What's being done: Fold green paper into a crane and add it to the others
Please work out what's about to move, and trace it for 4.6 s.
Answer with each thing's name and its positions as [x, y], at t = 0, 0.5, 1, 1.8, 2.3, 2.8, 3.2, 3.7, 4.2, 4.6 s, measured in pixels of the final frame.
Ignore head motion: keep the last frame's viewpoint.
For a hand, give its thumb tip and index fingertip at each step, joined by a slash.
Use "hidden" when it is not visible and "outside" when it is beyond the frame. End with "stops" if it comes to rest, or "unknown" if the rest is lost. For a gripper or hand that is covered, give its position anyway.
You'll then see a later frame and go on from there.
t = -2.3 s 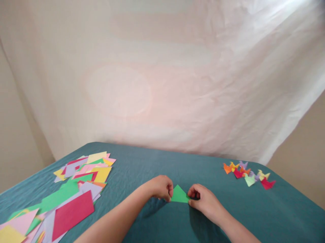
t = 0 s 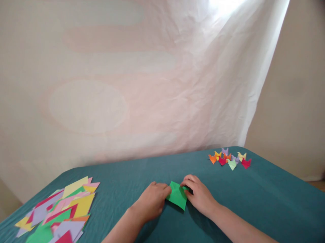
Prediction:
green origami paper: [177, 196] [176, 192] [175, 191] [172, 195] [171, 195] [172, 187] [176, 191] [177, 188] stops
left hand: [163, 199]/[170, 199] [169, 197]/[170, 202] [168, 198]/[172, 199] [172, 190]/[170, 183] [172, 192]/[175, 189] [172, 189]/[176, 186] [175, 185]/[182, 189] [180, 187]/[184, 188] stops
right hand: [189, 190]/[181, 189] [193, 198]/[179, 194] [183, 194]/[181, 198] [178, 199]/[175, 202] [178, 200]/[172, 200] [178, 196]/[176, 195] [180, 188]/[184, 190] [182, 185]/[184, 191] stops

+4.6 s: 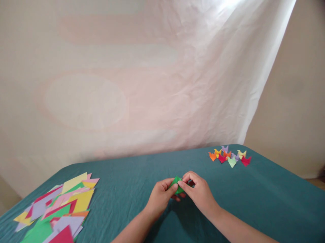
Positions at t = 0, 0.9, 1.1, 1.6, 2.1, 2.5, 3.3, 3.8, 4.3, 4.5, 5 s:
green origami paper: [177, 185] [178, 189] [178, 190] [177, 188] [174, 189] [174, 190] [173, 201] [172, 202] [171, 202] [171, 199] [174, 201]
left hand: [181, 184]/[185, 186] [179, 181]/[185, 187] [179, 181]/[183, 186] [176, 180]/[176, 185] [172, 178]/[173, 184] [173, 179]/[176, 182] [170, 193]/[171, 195] [171, 195]/[176, 198] [167, 203]/[174, 206] [168, 204]/[174, 208] [166, 208]/[177, 209]
right hand: [181, 182]/[184, 187] [182, 181]/[176, 180] [181, 182]/[176, 180] [181, 181]/[179, 183] [179, 184]/[177, 187] [180, 182]/[178, 185] [180, 192]/[178, 195] [181, 200]/[176, 206] [180, 206]/[180, 213] [179, 208]/[175, 213] [187, 215]/[178, 213]

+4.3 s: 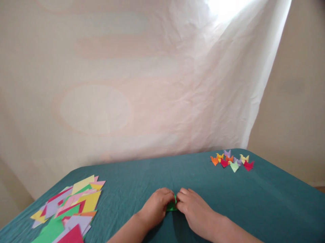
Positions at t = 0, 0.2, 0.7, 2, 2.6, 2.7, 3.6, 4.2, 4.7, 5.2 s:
left hand: [169, 205]/[176, 209] [170, 206]/[176, 211] [168, 210]/[179, 211] [153, 220]/[164, 217] [169, 211]/[173, 211] [169, 211]/[172, 211] [154, 214]/[157, 211] [155, 194]/[154, 198] [154, 194]/[148, 202] [156, 195]/[150, 203]
right hand: [182, 208]/[181, 215] [180, 211]/[177, 215] [188, 217]/[180, 215] unknown

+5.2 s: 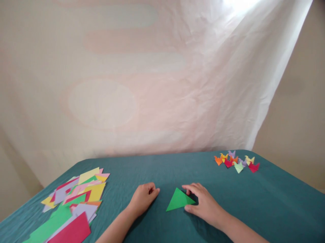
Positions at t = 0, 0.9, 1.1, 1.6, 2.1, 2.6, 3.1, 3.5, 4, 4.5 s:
green origami paper: [179, 200] [173, 200] [174, 206] [174, 207] [173, 202] [172, 202] [171, 202] [171, 204] [173, 202] [175, 205]
left hand: [159, 189]/[153, 196] [173, 200]/[169, 185] [169, 202]/[169, 182] [165, 220]/[173, 210] [168, 213]/[170, 212] [167, 205]/[164, 209] [164, 212]/[165, 212] [160, 213]/[159, 211] [162, 201]/[167, 198] [171, 214]/[179, 208]
right hand: [190, 208]/[183, 190] [181, 209]/[179, 208] [186, 200]/[179, 203] [185, 209]/[175, 205] [182, 210]/[180, 211] [185, 204]/[176, 198] [179, 231]/[169, 212] [186, 222]/[179, 210] [189, 210]/[179, 190] [184, 208]/[184, 216]

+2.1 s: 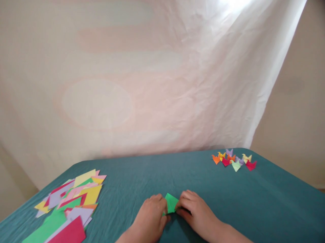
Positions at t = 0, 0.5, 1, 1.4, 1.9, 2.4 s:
left hand: [165, 216]/[167, 214] [164, 207]/[161, 211] [161, 214]/[162, 214] [156, 216]/[156, 214] [159, 203]/[164, 200] [168, 217]/[176, 210]
right hand: [179, 212]/[178, 213] [182, 205]/[173, 199] [176, 234]/[166, 214] [184, 224]/[177, 212] [187, 212]/[176, 191] [181, 210]/[181, 218]

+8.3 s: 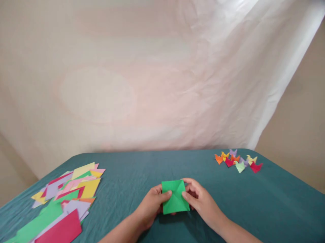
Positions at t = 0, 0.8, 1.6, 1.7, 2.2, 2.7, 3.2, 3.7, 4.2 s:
green origami paper: [175, 196] [175, 196] [176, 200] [176, 201] [175, 199] [177, 190] stops
left hand: [174, 191]/[177, 190] [174, 217]/[179, 207] [171, 213]/[174, 209] [170, 212]/[173, 209] [172, 204]/[168, 202] [175, 201]/[171, 195] [175, 196]/[176, 193] [175, 195]/[174, 196] [177, 195]/[171, 200]
right hand: [185, 192]/[182, 185] [183, 204]/[179, 207] [183, 209]/[181, 209] [184, 211]/[182, 210] [185, 222]/[178, 208] [181, 202]/[179, 201] [180, 207]/[177, 202] [184, 197]/[181, 200] [184, 194]/[182, 202]

